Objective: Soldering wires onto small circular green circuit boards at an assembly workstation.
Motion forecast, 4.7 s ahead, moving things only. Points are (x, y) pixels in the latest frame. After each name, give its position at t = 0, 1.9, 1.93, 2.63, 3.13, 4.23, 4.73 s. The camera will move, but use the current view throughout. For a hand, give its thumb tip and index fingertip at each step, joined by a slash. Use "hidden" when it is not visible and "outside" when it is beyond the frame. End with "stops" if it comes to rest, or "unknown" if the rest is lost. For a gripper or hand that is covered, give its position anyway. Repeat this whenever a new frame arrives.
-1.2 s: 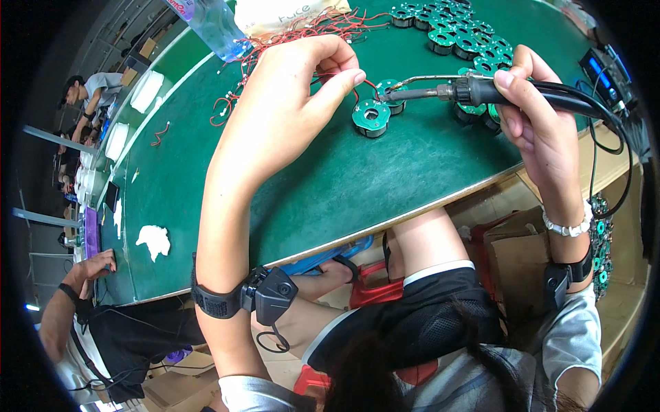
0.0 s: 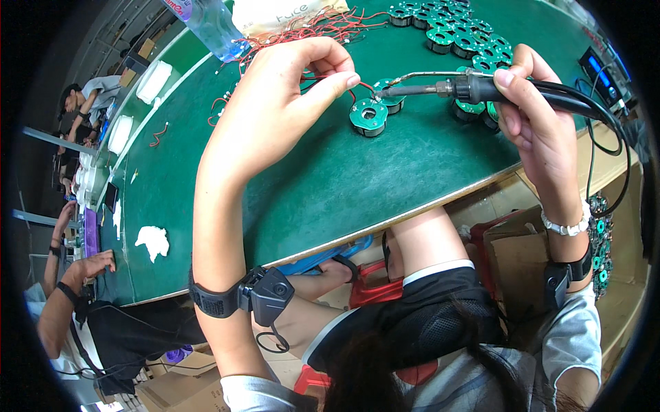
soldering iron: (483, 89) (543, 89) (541, 89) (507, 95) stops
round green circuit board: (368, 116) (417, 97) (420, 97) (408, 101) stops
short red wire: (350, 92) (395, 72) (396, 75) (391, 80) (395, 80) (399, 80) (394, 85)
left hand: (355, 79)/(344, 79) (396, 52)/(382, 54) (395, 56)/(381, 57) (387, 65)/(374, 65) (398, 66)/(383, 66) stops
right hand: (502, 68)/(517, 85) (562, 77)/(572, 96) (560, 77)/(569, 94) (525, 77)/(539, 91) stops

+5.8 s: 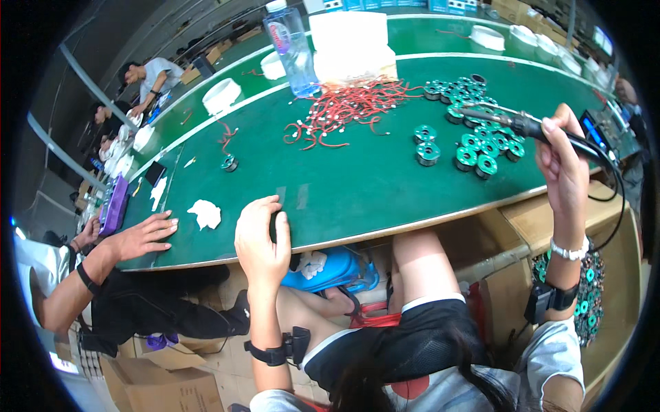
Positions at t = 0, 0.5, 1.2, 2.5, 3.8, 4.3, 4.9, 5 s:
soldering iron: (530, 127) (607, 192) (597, 184) (593, 179) (595, 180) (596, 181) stops
left hand: (280, 213)/(280, 207) (279, 210)/(278, 206) (515, 305)/(526, 273) stops
right hand: (551, 118)/(559, 132) (612, 166)/(615, 187) (600, 170)/(603, 184) (587, 179)/(591, 184) (588, 182)/(591, 188) (592, 179)/(593, 188) (591, 186)/(594, 190) (594, 181)/(597, 187)

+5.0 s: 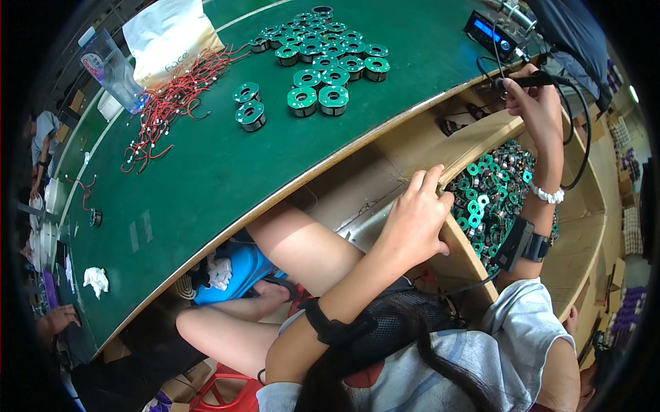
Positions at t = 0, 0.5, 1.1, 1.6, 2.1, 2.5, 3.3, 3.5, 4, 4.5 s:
soldering iron: (511, 83) (520, 84) (504, 80) (509, 79) (510, 81) (508, 81) (521, 34) outside (375, 14) (380, 34)
right hand: (504, 80)/(509, 86) (513, 79)/(518, 90) (500, 82)/(508, 89) (502, 77)/(507, 84) (503, 78)/(509, 85) (505, 74)/(508, 78) (556, 11)/outside outside outside (406, 19)/(386, 18)

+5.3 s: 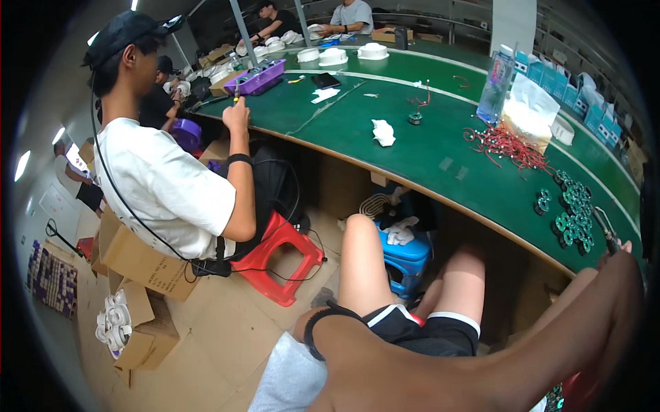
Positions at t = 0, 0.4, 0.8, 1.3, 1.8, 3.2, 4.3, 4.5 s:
soldering iron: (613, 243) (616, 253) (616, 253) (620, 257) (609, 253) (605, 263) (593, 260) (592, 255)
round green circuit board: (415, 117) (415, 117) (415, 117) (415, 117) (415, 117) (415, 117) (484, 185) (505, 196)
short red wire: (422, 103) (422, 103) (422, 103) (422, 103) (422, 103) (422, 103) (487, 174) (497, 188)
left hand: (368, 386)/(425, 361) (391, 310)/(474, 303) (396, 272)/(488, 263) (462, 291)/(499, 297) (421, 173)/(389, 115) (512, 63)/outside (477, 191)/(477, 175) (500, 206)/(500, 185)
right hand: (625, 254)/(620, 246) (628, 256)/(621, 259) (628, 256)/(621, 261) (629, 260)/(622, 264) (621, 252)/(615, 256) (619, 261)/(614, 268) (609, 254)/(603, 264) (608, 247)/(603, 258)

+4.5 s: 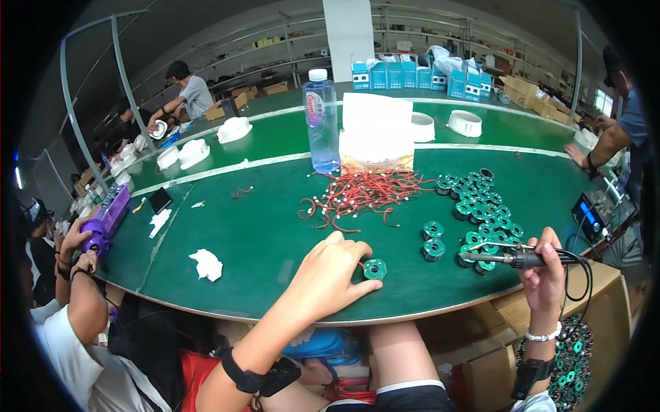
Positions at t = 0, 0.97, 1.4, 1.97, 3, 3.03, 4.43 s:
soldering iron: (528, 260) (450, 262) (445, 267) (439, 268) (448, 264) (449, 264) (441, 266)
short red wire: (360, 265) (350, 271) stops
left hand: (374, 283)/(364, 257) (344, 275)/(342, 272) (343, 275)/(344, 273) (344, 275)/(345, 272) (346, 275)/(344, 273) (346, 276)/(343, 274) (341, 277)/(337, 279)
right hand: (548, 240)/(544, 251) (455, 253)/(472, 255) (450, 262)/(467, 260) (445, 263)/(462, 260) (453, 259)/(470, 256) (454, 259)/(471, 256) (447, 260)/(465, 257)

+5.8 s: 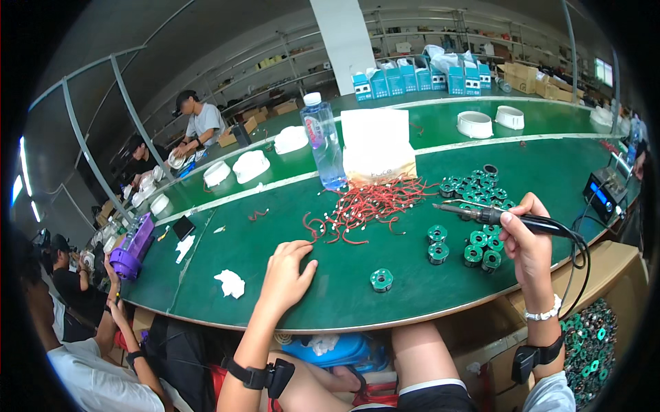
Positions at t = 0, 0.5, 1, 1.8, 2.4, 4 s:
soldering iron: (500, 217) (502, 217) (508, 214) (518, 208) (519, 206) (468, 274)
round green circuit board: (382, 279) (382, 279) (406, 260) (448, 237) (475, 221) hidden
left hand: (311, 262)/(309, 247) (330, 290)/(331, 278) (412, 319)/(400, 278) unknown
right hand: (505, 211)/(517, 216) (508, 212)/(520, 218) (514, 210)/(526, 216) (524, 204)/(533, 209) (530, 202)/(538, 207) (473, 270)/(483, 256)

